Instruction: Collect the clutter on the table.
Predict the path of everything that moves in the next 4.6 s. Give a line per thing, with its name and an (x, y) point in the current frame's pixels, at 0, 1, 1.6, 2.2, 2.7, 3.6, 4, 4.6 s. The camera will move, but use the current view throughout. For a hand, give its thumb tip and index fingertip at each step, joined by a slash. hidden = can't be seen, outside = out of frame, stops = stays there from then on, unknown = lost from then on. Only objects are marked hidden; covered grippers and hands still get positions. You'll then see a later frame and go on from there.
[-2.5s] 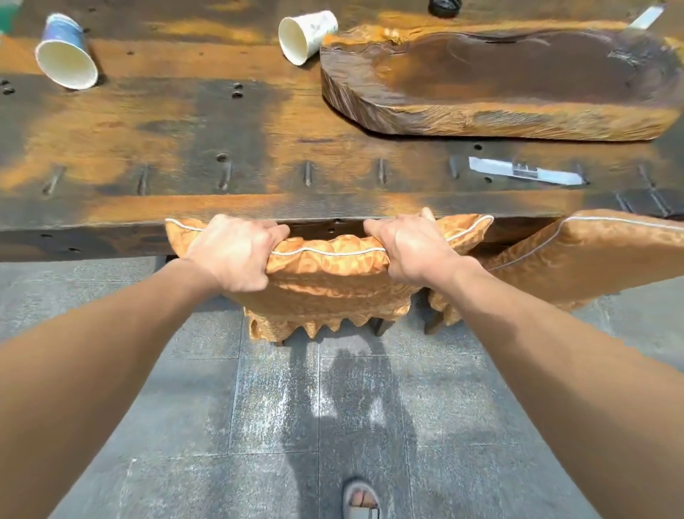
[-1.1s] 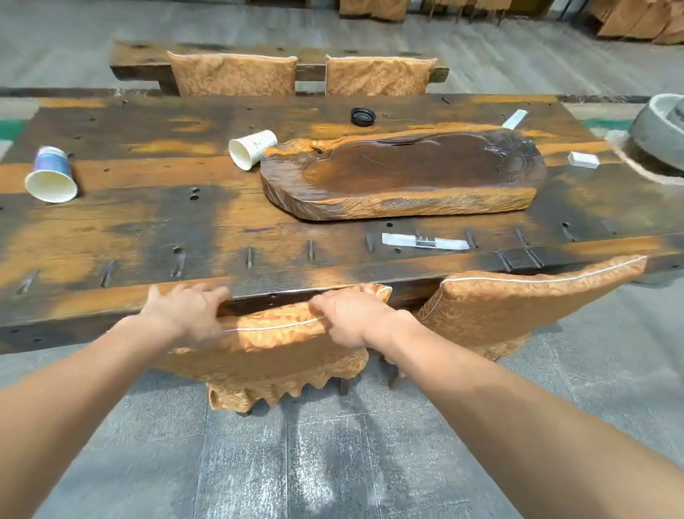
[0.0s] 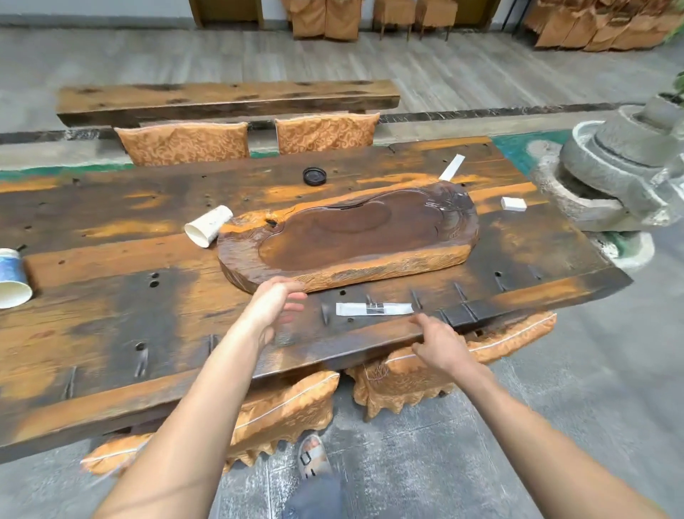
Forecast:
long white wrapper with black label: (374, 309) (375, 301) (431, 253) (614, 241) (644, 270) (556, 143) (520, 151) (541, 182)
left hand: (303, 285)/(302, 285) (357, 190)/(353, 193) (407, 202)/(420, 243) (639, 251)/(642, 235) (666, 257)/(668, 259) (571, 133)/(588, 129) (542, 133)/(554, 133) (556, 156)/(567, 158)
right hand: (417, 347)/(412, 322) (411, 311)/(404, 297) (472, 267)/(470, 263) outside outside (633, 211)/(618, 200) (573, 194)/(558, 187) (529, 211)/(515, 211)

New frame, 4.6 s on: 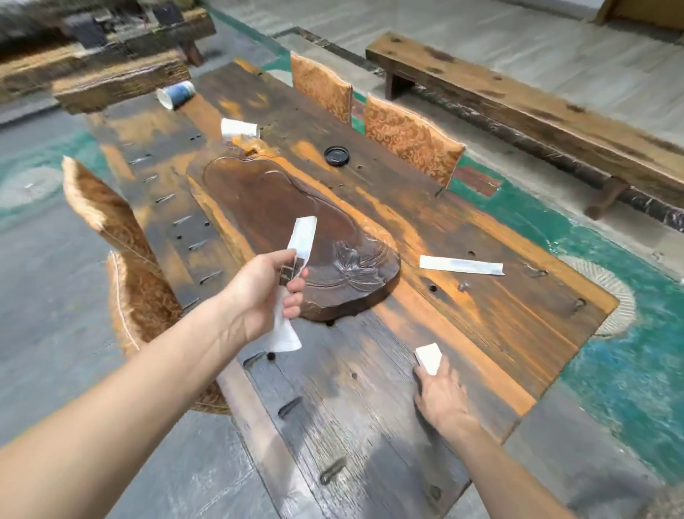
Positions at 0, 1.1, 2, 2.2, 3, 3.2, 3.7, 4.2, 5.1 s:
long white wrapper with black label: (292, 280) (538, 189) (452, 235) (426, 227) (480, 129) (540, 111) (580, 46) (464, 61) (382, 86)
small white box: (429, 358) (543, 231) (458, 247) (434, 237) (490, 142) (548, 122) (586, 58) (472, 69) (390, 85)
long white wrapper with small print: (461, 265) (461, 265) (461, 265) (453, 268) (505, 227) (528, 137) (531, 88) (436, 89) (365, 119)
left hand: (300, 257)/(307, 276) (590, 193)/(559, 196) (464, 229)/(461, 225) (438, 217)/(430, 216) (495, 128)/(480, 122) (551, 99)/(533, 106) (585, 21)/(568, 34) (461, 45)/(454, 49) (373, 77)/(370, 79)
right hand: (424, 388)/(417, 367) (594, 219)/(594, 272) (535, 282)/(522, 269) (509, 273)/(503, 271) (537, 217)/(548, 208) (589, 117)/(594, 118) (604, 48)/(623, 42) (492, 46)/(493, 39) (373, 115)/(356, 119)

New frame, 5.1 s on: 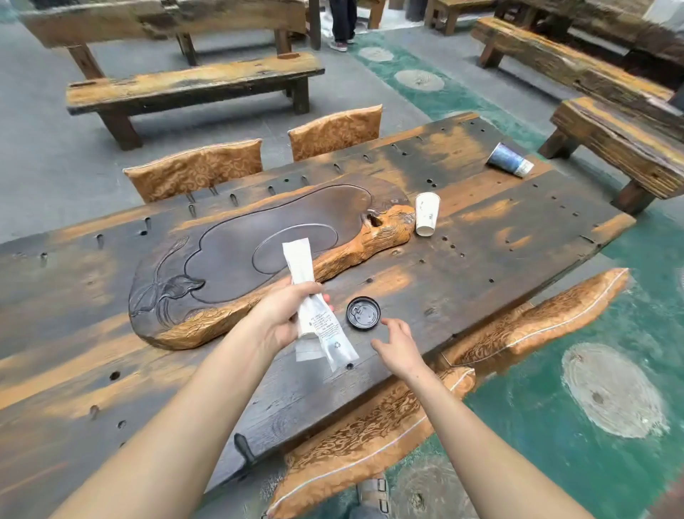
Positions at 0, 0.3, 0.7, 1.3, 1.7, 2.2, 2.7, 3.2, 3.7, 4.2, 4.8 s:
long white wrapper with black label: (302, 305) (297, 287) (297, 295) (339, 305) (475, 269) (586, 234) (584, 203) (509, 205) (463, 209) (462, 208) (456, 233)
small white box: (306, 321) (302, 308) (302, 316) (341, 327) (455, 293) (592, 252) (587, 221) (512, 222) (469, 222) (471, 221) (469, 244)
long white wrapper with small print: (318, 308) (315, 289) (316, 295) (359, 310) (494, 278) (617, 234) (587, 206) (518, 203) (477, 200) (482, 194) (481, 209)
black plastic cup lid: (362, 312) (362, 312) (366, 313) (420, 285) (484, 275) (587, 246) (569, 208) (504, 209) (454, 213) (451, 214) (447, 238)
left hand: (323, 294)/(317, 287) (317, 275)/(310, 270) (315, 280)/(308, 277) (366, 289)/(353, 284) (501, 230)/(499, 252) (622, 226)/(600, 221) (595, 191)/(598, 188) (522, 194)/(514, 195) (468, 194)/(460, 196) (462, 194)/(454, 196) (452, 219)/(447, 222)
right hand: (374, 344)/(382, 324) (384, 334)/(382, 318) (390, 336)/(382, 324) (440, 292)/(429, 304) (517, 269)/(520, 306) (604, 228)/(625, 242) (593, 190)/(589, 191) (546, 189)/(538, 187) (491, 187)/(489, 182) (448, 199)/(450, 190) (433, 208)/(437, 208)

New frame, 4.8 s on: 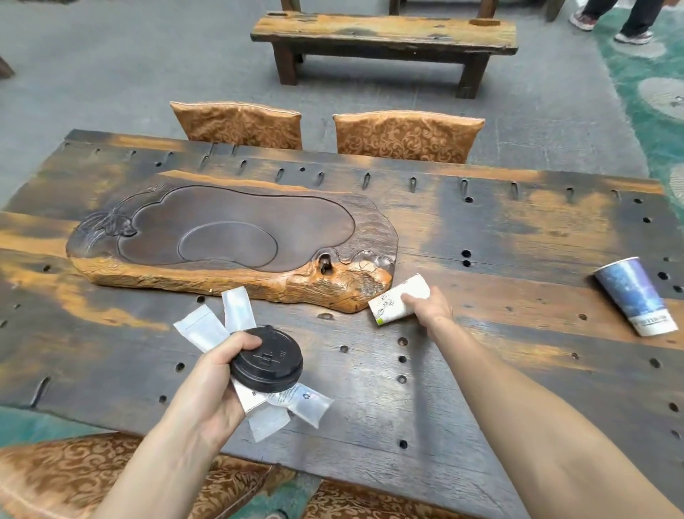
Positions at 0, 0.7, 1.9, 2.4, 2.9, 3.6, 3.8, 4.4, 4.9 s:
long white wrapper with black label: (253, 364) (330, 405) outside outside outside outside outside outside outside
small white box: (249, 394) (320, 443) outside outside outside outside outside outside outside
long white wrapper with small print: (253, 366) (328, 404) outside outside outside outside outside outside outside
black plastic cup lid: (266, 358) (351, 401) outside outside outside outside outside outside outside
white paper cup with ink drawing: (400, 300) (500, 423) outside outside outside outside stops
blue paper cup: (635, 295) (635, 295) (635, 295) (635, 295) (635, 295) (635, 295) (635, 295) (633, 296) outside
left hand: (263, 342)/(273, 337) (351, 386)/(365, 369) outside outside outside outside outside outside outside
right hand: (403, 295)/(422, 296) (510, 442)/(528, 425) outside outside outside outside outside (645, 319)/(628, 260) outside

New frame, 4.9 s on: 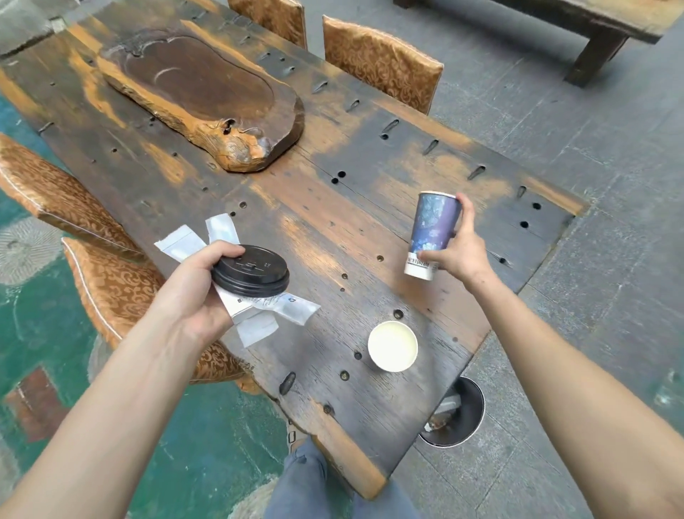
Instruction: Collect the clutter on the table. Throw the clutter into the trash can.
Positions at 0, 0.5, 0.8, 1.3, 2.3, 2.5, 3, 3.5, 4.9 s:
long white wrapper with black label: (240, 280) (300, 269) (295, 263) (296, 257) (303, 296) (292, 305) (283, 306) (366, 368) (490, 448)
small white box: (235, 303) (296, 294) (290, 285) (291, 279) (288, 314) (278, 324) (270, 328) (346, 394) hidden
long white wrapper with small print: (237, 276) (300, 265) (295, 258) (297, 254) (304, 293) (294, 303) (286, 308) (367, 372) (497, 447)
black plastic cup lid: (250, 270) (312, 261) (307, 253) (310, 249) (318, 294) (308, 305) (300, 310) (385, 381) (499, 459)
white paper cup with ink drawing: (392, 347) (392, 347) (392, 347) (392, 347) (376, 396) (377, 400) (370, 397) outside (515, 490)
blue paper cup: (432, 234) (406, 314) (397, 325) (400, 343) (394, 371) (396, 377) (397, 387) outside (530, 451)
left hand: (249, 253)/(251, 253) (313, 243)/(318, 244) (310, 237)/(314, 238) (312, 232)/(315, 234) (325, 282)/(331, 277) (317, 291)/(319, 290) (307, 297)/(308, 296) (392, 368)/(395, 359) (512, 454)/(512, 443)
right hand: (419, 258)/(458, 196) (402, 351)/(429, 294) (398, 362)/(410, 334) (392, 384)/(401, 340) (361, 386)/(398, 383) (372, 390)/(402, 393) (366, 404)/(402, 411) outside (521, 466)/(527, 456)

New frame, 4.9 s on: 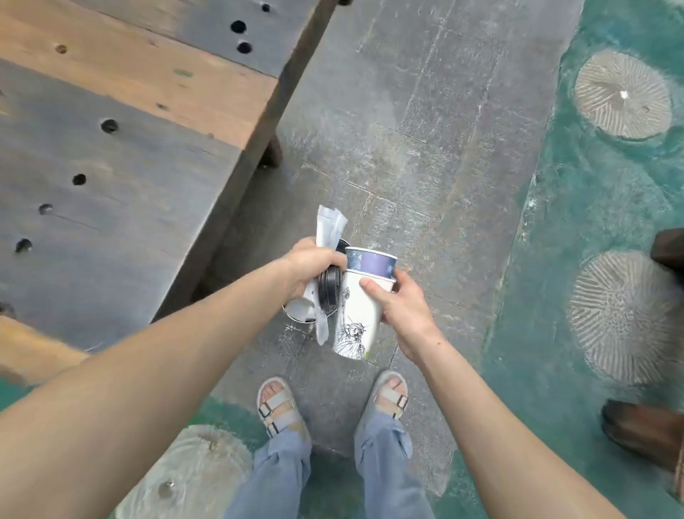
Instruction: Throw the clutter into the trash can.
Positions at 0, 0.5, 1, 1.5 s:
long white wrapper with black label: (317, 278) (304, 281) (304, 280) (313, 279)
long white wrapper with small print: (325, 274) (310, 278) (307, 278) (312, 284)
black plastic cup lid: (330, 287) (312, 288) (307, 293) (317, 292)
white paper cup with ink drawing: (360, 316) (332, 296) (322, 291) hidden
blue paper cup: (370, 264) (341, 265) (329, 263) hidden
left hand: (342, 273)/(346, 263) (321, 279)/(321, 270) (320, 276)/(310, 272) (320, 273)/(309, 273)
right hand: (359, 285)/(371, 273) (336, 277)/(344, 272) (320, 271)/(338, 271) (322, 270)/(329, 274)

